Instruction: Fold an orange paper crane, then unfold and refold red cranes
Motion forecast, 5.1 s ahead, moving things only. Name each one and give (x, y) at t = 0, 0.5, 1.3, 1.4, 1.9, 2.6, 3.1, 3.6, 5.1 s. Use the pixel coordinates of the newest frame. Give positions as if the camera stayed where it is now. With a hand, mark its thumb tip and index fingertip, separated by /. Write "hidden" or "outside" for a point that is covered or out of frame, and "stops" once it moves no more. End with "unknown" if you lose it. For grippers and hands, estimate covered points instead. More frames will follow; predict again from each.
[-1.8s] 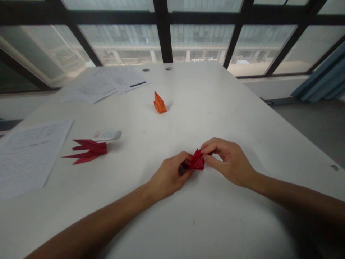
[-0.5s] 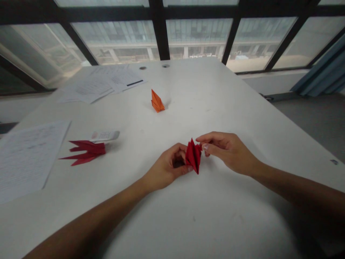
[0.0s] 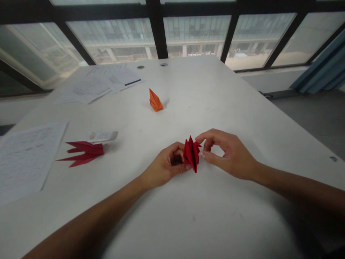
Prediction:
red paper crane: (192, 154) (192, 157) (193, 157) (194, 157) (190, 150) (194, 162) stops
left hand: (195, 169)/(191, 156) (196, 170)/(190, 157) (193, 166)/(190, 157) (193, 167)/(191, 158) (182, 157)/(183, 153) (194, 175)/(191, 164) (193, 178)/(191, 169) (194, 178)/(194, 168) (191, 166)/(189, 167)
right hand: (201, 155)/(196, 143) (201, 152)/(198, 149) (204, 155)/(199, 156) (204, 153)/(199, 154) (200, 151)/(200, 151) (201, 153)/(197, 153) (202, 154)/(201, 154) (200, 153)/(199, 153) (199, 165)/(198, 164)

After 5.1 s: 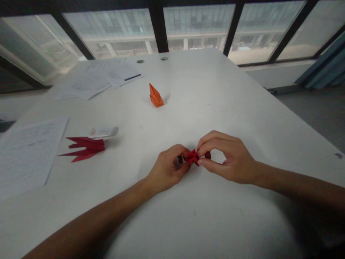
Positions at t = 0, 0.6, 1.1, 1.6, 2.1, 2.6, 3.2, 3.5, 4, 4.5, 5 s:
red paper crane: (193, 158) (194, 162) (196, 171) (200, 168) (199, 170) (199, 168) (199, 167) (199, 167) (197, 164) stops
left hand: (192, 162)/(190, 162) (193, 167)/(191, 164) (200, 186)/(202, 179) (198, 169)/(195, 163) (197, 169)/(194, 166) (197, 171)/(193, 163) (199, 172)/(192, 165) (198, 171)/(193, 163) (196, 166)/(193, 162) stops
right hand: (200, 161)/(199, 159) (202, 158)/(196, 158) (198, 164)/(196, 163) (199, 152)/(195, 150) (202, 154)/(198, 158) (197, 159)/(198, 156) (198, 161)/(199, 161) (200, 159)/(197, 160) (201, 156)/(197, 158) (201, 158)/(195, 157) (203, 155)/(199, 159)

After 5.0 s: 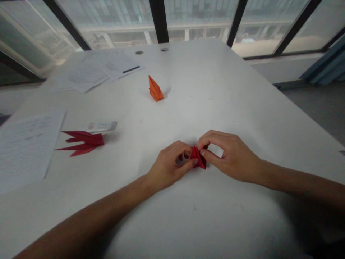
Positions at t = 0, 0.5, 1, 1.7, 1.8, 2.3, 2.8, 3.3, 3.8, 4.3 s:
red paper crane: (198, 158) (200, 160) (195, 155) (197, 156) (197, 157) (199, 157) (199, 153) (197, 152) (199, 152) (193, 147)
left hand: (196, 160)/(193, 160) (197, 163)/(193, 159) (193, 157)/(190, 151) (194, 159)/(193, 157) (194, 159)/(192, 158) (196, 158)/(193, 158) (196, 155)/(191, 154) (194, 154)/(192, 151) (197, 156)/(193, 151) (190, 147)/(187, 145)
right hand: (204, 151)/(200, 155) (203, 151)/(195, 145) (205, 153)/(203, 155) (199, 157)/(199, 155) (199, 156)/(199, 155) (209, 151)/(208, 153) (210, 144)/(211, 146) (207, 145)/(204, 139) (206, 151)/(203, 148) (208, 148)/(210, 150)

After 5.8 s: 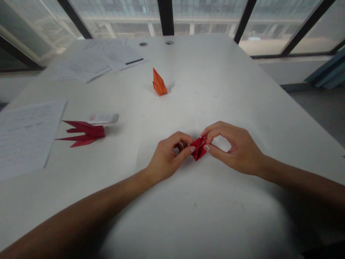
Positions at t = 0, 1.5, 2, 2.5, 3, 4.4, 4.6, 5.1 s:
red paper crane: (199, 147) (199, 148) (200, 152) (196, 150) (198, 148) (195, 140) (195, 139) (201, 134)
left hand: (195, 148)/(192, 146) (196, 150)/(192, 146) (196, 149)/(195, 149) (191, 142)/(192, 143) (195, 147)/(192, 147) (192, 146)/(191, 131) (194, 145)/(189, 131) (189, 140)/(187, 135)
right hand: (208, 146)/(209, 148) (206, 143)/(209, 147) (209, 146)/(200, 145) (205, 150)/(200, 148) (205, 144)/(201, 144) (201, 149)/(197, 136) (200, 150)/(197, 135) (205, 138)/(205, 134)

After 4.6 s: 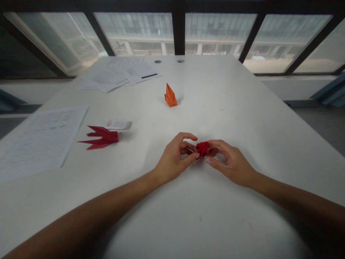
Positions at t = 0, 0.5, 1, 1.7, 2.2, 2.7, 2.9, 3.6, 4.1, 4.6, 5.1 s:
red paper crane: (203, 149) (208, 145) (207, 142) (203, 147) (200, 142) (196, 135) (196, 135) (207, 154) (202, 155) (202, 153) (200, 168)
left hand: (201, 156)/(196, 141) (196, 150)/(195, 145) (194, 146)/(191, 142) (195, 144)/(193, 144) (189, 137)/(184, 137) (187, 134)/(181, 133) (188, 135)/(183, 136) (203, 153)/(201, 149) (196, 148)/(200, 148) (196, 146)/(198, 144) (204, 157)/(203, 149)
right hand: (206, 160)/(205, 145) (212, 149)/(211, 145) (214, 144)/(215, 142) (211, 151)/(212, 151) (216, 143)/(217, 144) (220, 139)/(222, 140) (218, 139)/(222, 141) (210, 152)/(205, 150) (212, 147)/(206, 146) (210, 151)/(211, 137) (210, 152)/(211, 151)

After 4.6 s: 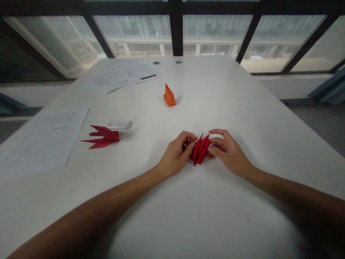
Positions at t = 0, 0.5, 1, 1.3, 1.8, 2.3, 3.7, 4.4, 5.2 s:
red paper crane: (200, 150) (198, 165) (200, 158) (201, 161) (205, 155) (204, 153) (205, 153) (205, 148) (205, 164)
left hand: (195, 144)/(197, 142) (202, 154)/(201, 146) (198, 148)/(195, 143) (202, 153)/(200, 146) (207, 161)/(200, 141) (204, 158)/(199, 141) (209, 161)/(201, 141) (207, 160)/(201, 142) (201, 158)/(204, 153)
right hand: (208, 147)/(209, 135) (208, 149)/(209, 148) (208, 146)/(209, 152) (202, 159)/(204, 156) (207, 148)/(209, 148) (210, 146)/(208, 134) (209, 152)/(214, 149) (209, 154)/(213, 148) (212, 163)/(212, 167)

